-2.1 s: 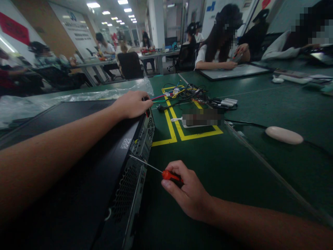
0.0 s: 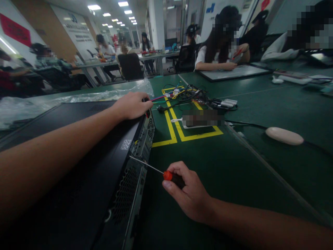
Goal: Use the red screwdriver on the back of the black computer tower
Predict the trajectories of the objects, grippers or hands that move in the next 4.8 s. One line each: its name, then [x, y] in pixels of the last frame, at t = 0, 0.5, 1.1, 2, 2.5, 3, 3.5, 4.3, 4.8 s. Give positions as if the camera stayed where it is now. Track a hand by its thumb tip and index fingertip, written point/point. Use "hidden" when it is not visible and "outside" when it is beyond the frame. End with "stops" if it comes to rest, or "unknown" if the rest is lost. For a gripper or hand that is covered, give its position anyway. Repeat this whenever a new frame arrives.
left hand: [151, 103]/[151, 105] [151, 103]/[151, 105] [153, 104]/[151, 104] [151, 103]/[148, 105] [161, 106]/[152, 109] [168, 109]/[158, 105] [163, 114]/[157, 109] [163, 115]/[158, 108] [163, 116]/[160, 107]
right hand: [164, 182]/[167, 179] [164, 181]/[166, 181] [159, 187]/[165, 175] [163, 187]/[167, 175] [161, 185]/[170, 180] [162, 182]/[163, 182] [161, 185]/[167, 178] [161, 182]/[164, 180] [161, 186]/[166, 177]

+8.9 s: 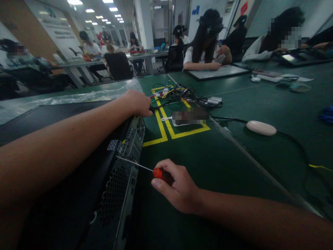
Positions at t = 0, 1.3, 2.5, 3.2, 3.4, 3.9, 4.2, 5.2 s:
right hand: [151, 181]/[155, 176] [151, 182]/[154, 175] [152, 180]/[156, 174] [153, 178]/[154, 177] [155, 176]/[152, 177] [151, 182]/[156, 174] [151, 181]/[155, 174] [153, 177]/[153, 176]

